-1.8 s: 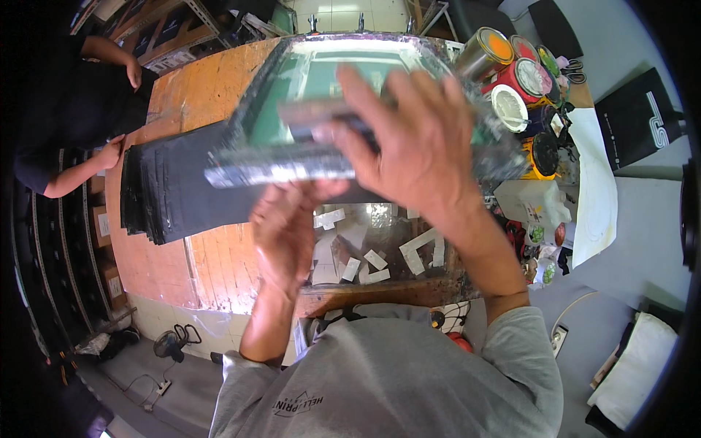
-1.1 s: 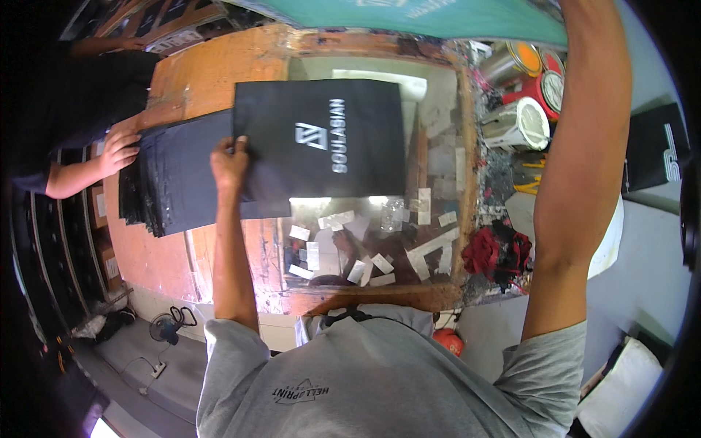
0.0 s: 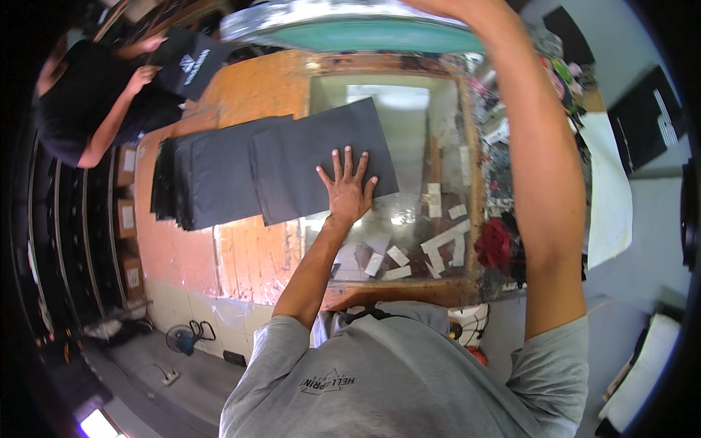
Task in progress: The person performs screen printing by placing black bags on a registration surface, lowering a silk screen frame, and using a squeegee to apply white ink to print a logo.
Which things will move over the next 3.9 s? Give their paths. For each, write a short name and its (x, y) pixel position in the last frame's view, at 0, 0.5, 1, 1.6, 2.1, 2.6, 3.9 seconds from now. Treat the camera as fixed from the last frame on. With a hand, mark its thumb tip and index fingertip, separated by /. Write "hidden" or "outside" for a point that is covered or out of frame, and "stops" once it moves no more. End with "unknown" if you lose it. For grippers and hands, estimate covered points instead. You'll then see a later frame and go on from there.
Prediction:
silk screen frame with green mesh: (356, 30) (386, 27) (385, 30) (374, 28) (379, 30) (386, 134) (383, 137)
wooden squeegee: hidden hidden hidden hidden hidden (393, 129) (385, 191)
black plastic bag: (323, 161) (396, 142) (392, 148) (390, 150) (387, 149) hidden hidden
left hand: (374, 179)/(364, 154) (424, 182)/(417, 155) (411, 196)/(403, 169) (413, 196)/(405, 169) (412, 197)/(405, 173) (356, 217)/(362, 216) (359, 218)/(363, 218)
right hand: outside outside outside outside outside (406, 141)/(390, 117) (386, 193)/(368, 168)

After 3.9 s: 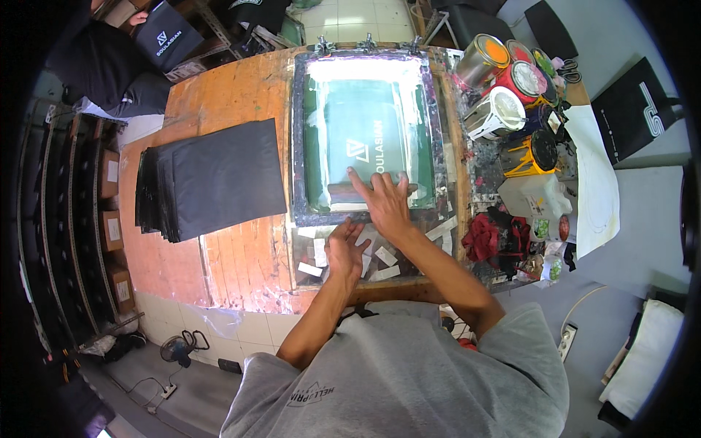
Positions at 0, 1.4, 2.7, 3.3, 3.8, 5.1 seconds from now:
silk screen frame with green mesh: (366, 137) (366, 128) (340, 15) (349, 33) (341, 33) (346, 36)
wooden squeegee: (370, 192) (376, 189) outside hidden hidden outside
black plastic bag: (227, 178) (227, 178) (227, 178) (221, 204) (218, 185) (381, 148)
left hand: (345, 220)/(348, 219) (338, 213)/(338, 207) (244, 187)/(233, 190) (280, 198)/(270, 197) (271, 191)/(266, 191) (401, 176)/(389, 146)
right hand: (371, 194)/(352, 170) (357, 204)/(350, 164) outside outside outside outside

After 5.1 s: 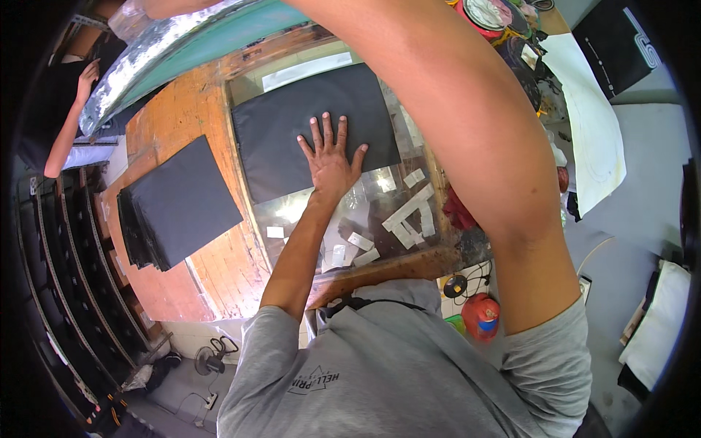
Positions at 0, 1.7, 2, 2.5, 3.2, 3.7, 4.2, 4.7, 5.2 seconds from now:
silk screen frame with green mesh: (203, 44) (301, 115) (313, 116) (317, 116) (295, 113) (204, 69) (204, 21) (198, 33) (205, 36)
wooden squeegee: (134, 19) (312, 167) (328, 173) (304, 82) (315, 180) (187, 36) hidden hidden hidden
black plastic bag: (315, 131) hidden hidden hidden hidden (304, 135) (204, 165) (159, 198) (159, 198)
black plastic bag: (188, 201) (188, 201) (188, 201) (188, 201) (188, 201) (188, 201) (188, 201) (196, 234) (193, 226)
left hand: (363, 147)/(343, 119) (270, 227)/(291, 206) (300, 204)/(313, 205) (306, 210)/(312, 207) (282, 214)/(288, 206) (256, 151)/(246, 162) (167, 195)/(162, 200) (242, 206)/(232, 209) (234, 202)/(231, 204)
right hand: outside (313, 172)/(281, 145) (331, 176)/(306, 156) (309, 84)/(278, 71) (305, 193)/(280, 158) (184, 12)/(221, 2) outside outside outside

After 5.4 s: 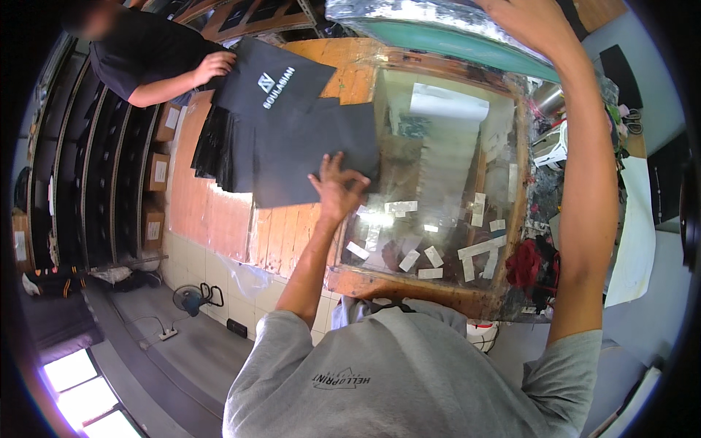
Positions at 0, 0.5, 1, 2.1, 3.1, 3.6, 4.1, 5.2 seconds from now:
silk screen frame with green mesh: (444, 33) (452, 36) (481, 42) (445, 138) (440, 139) (443, 140) (442, 138) (437, 31)
wooden squeegee: hidden outside outside (458, 107) (435, 195) (448, 97) (454, 86) hidden
black plastic bag: (315, 153) (442, 145) (453, 151) hidden hidden hidden hidden (444, 143)
left hand: (360, 181)/(353, 173) (468, 189)/(467, 163) (455, 202)/(452, 175) (401, 210)/(408, 213) (403, 210)/(406, 212) (403, 212)/(405, 216) (406, 213)/(402, 216) (378, 142)/(361, 137)
right hand: outside outside outside (466, 121)/(450, 90) (437, 197)/(425, 168) (451, 102)/(434, 78) (462, 93)/(442, 69) outside/(482, 11)

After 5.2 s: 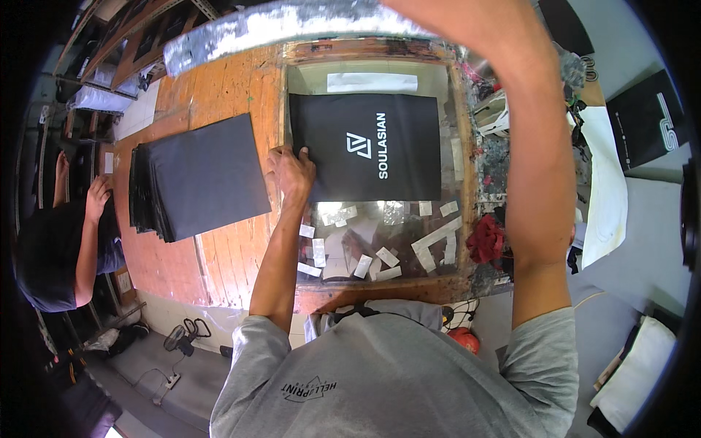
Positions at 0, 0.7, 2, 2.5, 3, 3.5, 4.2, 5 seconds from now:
silk screen frame with green mesh: (318, 24) (341, 14) (366, 20) (374, 20) (354, 23) (371, 129) stops
wooden squeegee: hidden hidden outside outside (365, 120) (376, 182) (368, 90) (372, 127)
black plastic bag: (366, 147) (149, 71) stops
black plastic bag: (212, 176) (226, 195) (374, 147) (376, 148) (374, 151) hidden hidden hidden
left hand: (302, 147)/(283, 147) (296, 212)/(275, 200) (410, 182)/(403, 154) (399, 193)/(389, 164) (399, 193)/(392, 164) (331, 215)/(341, 211) (338, 219)/(340, 218) (342, 222)/(340, 224)
right hand: outside outside outside outside outside (381, 184)/(358, 158) (373, 94)/(349, 73) (382, 132)/(351, 109)

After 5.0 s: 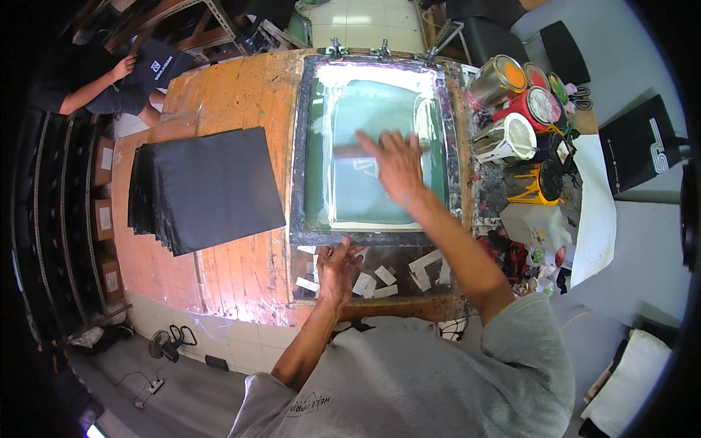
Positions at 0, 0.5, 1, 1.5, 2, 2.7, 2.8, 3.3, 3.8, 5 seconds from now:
silk screen frame with green mesh: (375, 151) (391, 136) (371, 45) (376, 32) (366, 50) (384, 53) (390, 51) (406, 56) (388, 57) (373, 152)
wooden squeegee: (378, 150) (394, 169) (401, 64) outside outside outside outside outside outside (376, 107)
black plastic bag: hidden hidden (375, 169) (160, 170) stops
black plastic bag: (221, 189) (221, 189) (221, 189) (221, 189) (218, 200) (369, 165) (370, 165) (369, 170) (371, 169) (224, 187)
left hand: (344, 240)/(341, 241) (326, 216)/(334, 201) (302, 161)/(292, 164) (216, 192)/(206, 195) (273, 204)/(269, 202) (411, 201)/(409, 176) (405, 202)/(401, 175) (399, 214)/(391, 184) (396, 209)/(384, 177) (338, 237)/(340, 239)
right hand: (387, 156)/(359, 131) (362, 181)/(382, 130) outside/(410, 12) outside outside outside outside outside/(421, 3) (380, 2)/(400, 20) (378, 111)/(359, 88)

